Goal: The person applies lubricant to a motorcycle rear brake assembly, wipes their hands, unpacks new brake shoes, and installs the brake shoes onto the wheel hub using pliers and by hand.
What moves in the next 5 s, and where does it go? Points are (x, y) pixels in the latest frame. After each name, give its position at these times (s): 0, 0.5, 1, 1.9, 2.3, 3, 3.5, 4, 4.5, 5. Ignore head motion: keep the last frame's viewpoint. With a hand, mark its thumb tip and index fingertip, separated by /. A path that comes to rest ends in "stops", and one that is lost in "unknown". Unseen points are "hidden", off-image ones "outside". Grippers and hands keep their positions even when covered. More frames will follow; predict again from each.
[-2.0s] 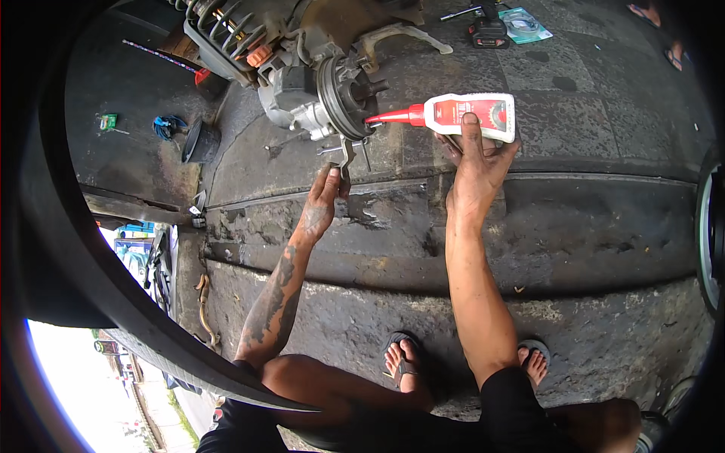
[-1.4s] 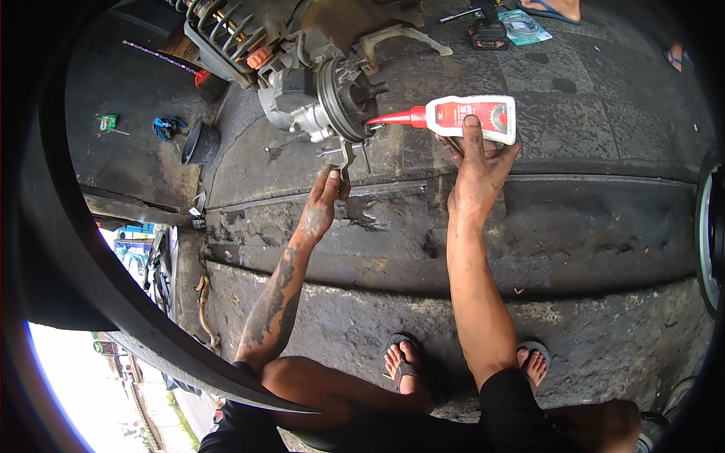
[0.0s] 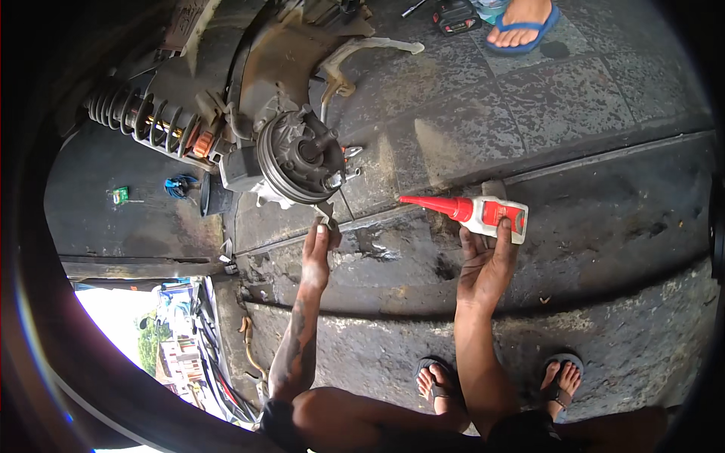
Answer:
white lubricant bottle with red nozzle: (481, 214) (496, 223) (496, 223) (514, 226) (505, 225) (493, 239) (466, 247) (423, 261) (396, 258) (316, 284)
metal brake arm lever: (327, 215) (319, 224) (316, 223) (323, 225) (333, 220) (327, 214) (335, 189) (335, 192) (333, 194) (337, 189)
left hand: (314, 227)/(330, 226) (304, 236)/(321, 242) (309, 235)/(318, 224) (308, 240)/(323, 234) (319, 233)/(332, 230) (317, 228)/(329, 235) (331, 212)/(346, 209) (330, 214)/(342, 201) stops
right hand: (511, 222)/(510, 214) (529, 231)/(521, 218) (525, 234)/(514, 219) (541, 235)/(530, 220) (535, 236)/(523, 218) (524, 251)/(513, 232) (499, 306)/(497, 269) (427, 303)/(440, 250) (396, 297)/(413, 245) (315, 308)/(340, 294)

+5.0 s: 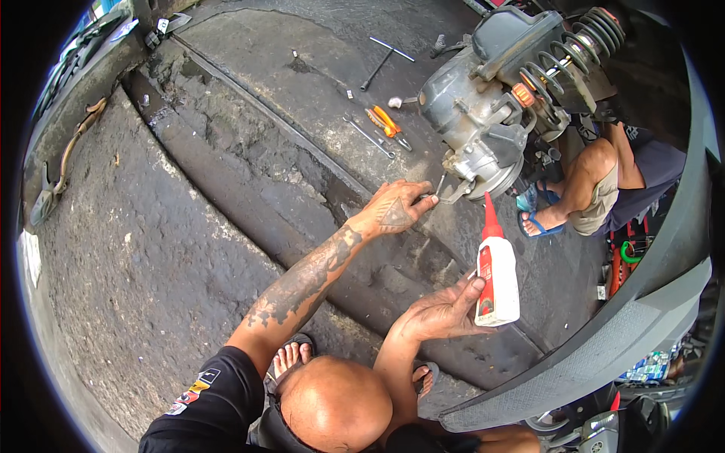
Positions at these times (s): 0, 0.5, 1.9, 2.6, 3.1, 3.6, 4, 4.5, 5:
white lubricant bottle with red nozzle: (496, 270) (484, 248) (484, 280) (493, 287) (513, 250) (525, 232) (517, 225) (512, 252) (508, 261)
metal brake arm lever: (457, 194) (458, 194) (456, 196) (414, 185) (389, 179) (393, 181) (392, 181) (369, 173) (369, 174)
left hand: (435, 200)/(426, 188) (438, 201)/(429, 191) (437, 200)/(430, 188) (402, 192)/(393, 194) (401, 187)/(387, 188) (407, 191)/(396, 191) (404, 190)/(396, 194) (384, 178)/(379, 180) (408, 185)/(400, 186)
right hand: (481, 279)/(508, 288) (467, 257)/(505, 265) (488, 299)/(486, 285) (500, 307)/(493, 291) (521, 272)/(512, 258) (534, 252)/(526, 242) (527, 245)/(519, 238) (521, 271)/(513, 261) (518, 280)/(511, 269)

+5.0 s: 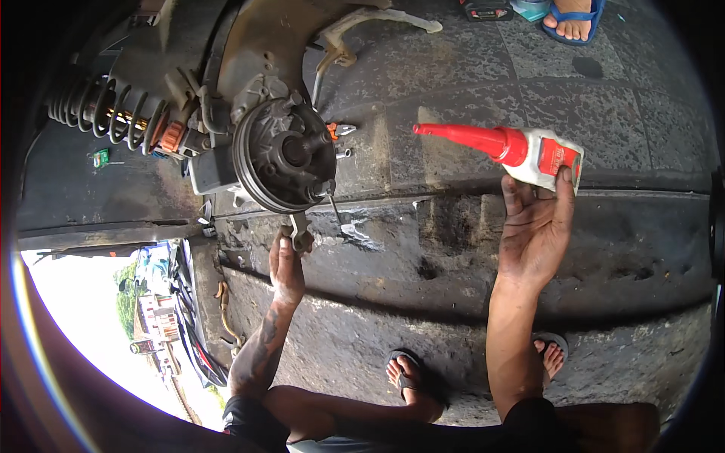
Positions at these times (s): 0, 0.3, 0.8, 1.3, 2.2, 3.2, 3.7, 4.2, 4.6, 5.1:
white lubricant bottle with red nozzle: (527, 153) (488, 152) (503, 165) (533, 163) (517, 245) (478, 231) (468, 218) (469, 228) (492, 228) (477, 224)
metal brake arm lever: (299, 228) (323, 209) (327, 200) (326, 195) (319, 179) (325, 181) (308, 183) (320, 191) (322, 194) (312, 202)
left hand: (282, 239)/(304, 226) (293, 223)/(321, 209) (306, 218)/(318, 203) (315, 214)/(329, 203) (344, 143)/(338, 137) (313, 185)/(298, 171) (299, 183)/(301, 172) (314, 185)/(307, 180) (327, 204)/(324, 198) (302, 202)/(309, 223)
right hand: (571, 174)/(554, 154) (538, 177)/(521, 151) (553, 198)/(536, 168) (574, 199)/(559, 171) (551, 291)/(541, 259) (518, 267)/(506, 232) (522, 255)/(509, 223) (514, 261)/(498, 230) (528, 262)/(516, 227) (516, 256)/(503, 224)

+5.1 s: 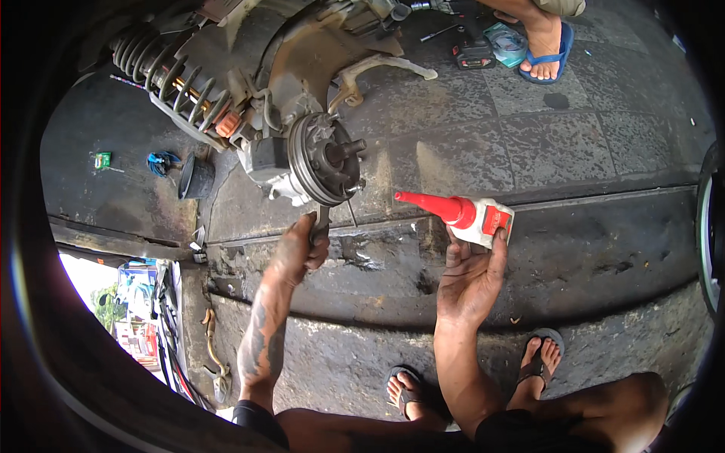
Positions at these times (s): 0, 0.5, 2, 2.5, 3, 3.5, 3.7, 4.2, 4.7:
white lubricant bottle with red nozzle: (472, 217) (471, 220) (423, 101) (420, 90) (414, 83) (413, 79) (411, 80) (412, 83) (406, 78)
metal brake arm lever: (322, 219) (332, 219) (339, 211) stops
left hand: (315, 215)/(321, 235) (319, 218)/(331, 231) (331, 210)/(340, 229) (337, 220)/(333, 211) (339, 223)/(333, 206) (338, 221)/(333, 208) (337, 221)/(333, 210) (335, 218)/(339, 226) (334, 211)/(341, 228)
right hand: (506, 237)/(492, 217) (507, 235)/(491, 218) (445, 99)/(462, 96) (442, 85)/(466, 79) (434, 76)/(464, 66) (432, 74)/(467, 58) (430, 74)/(466, 57) (429, 78)/(464, 58) (422, 75)/(464, 49)

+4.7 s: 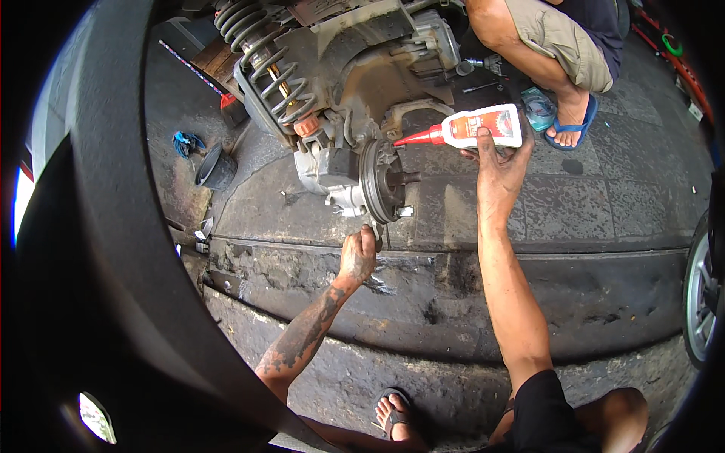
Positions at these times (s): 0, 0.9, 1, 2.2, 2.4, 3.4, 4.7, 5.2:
white lubricant bottle with red nozzle: (470, 129) (471, 127) (471, 126) (471, 125) (470, 124) (482, 136) (547, 264) (537, 263)
left hand: (369, 230)/(369, 247) (370, 242)/(367, 226) (369, 242)/(367, 228) (370, 239)/(368, 232) (370, 234)/(368, 245) (370, 244)/(367, 223) (370, 249)/(369, 244) (357, 227)/(359, 248)
right hand: (485, 131)/(518, 116) (485, 127)/(521, 110) (484, 127)/(521, 111) (484, 127)/(520, 108) (482, 128)/(519, 106) (502, 140)/(523, 134) (566, 282)/(552, 264) (557, 280)/(543, 263)

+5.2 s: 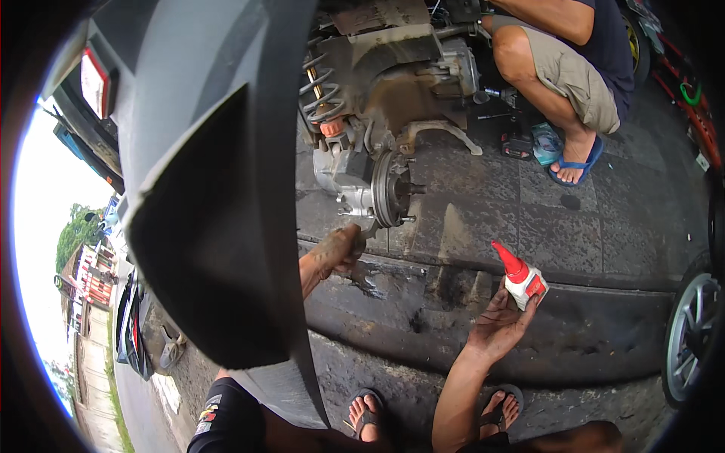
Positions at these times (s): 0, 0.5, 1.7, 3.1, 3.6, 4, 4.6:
white lubricant bottle with red nozzle: (522, 281) (522, 282) (519, 287) (505, 288) (507, 287) (508, 286) (513, 288)
left hand: (358, 227)/(357, 247) (353, 233)/(353, 251) (366, 239)/(361, 236) (360, 221)/(369, 228) (385, 235)/(373, 236) (378, 238)/(366, 239) (382, 229)/(372, 234)
right hand: (539, 299)/(529, 282) (539, 303)/(531, 284) (535, 309)/(529, 290) (524, 312)/(518, 290) (526, 311)/(519, 292) (530, 309)/(523, 290) (534, 309)/(526, 289)

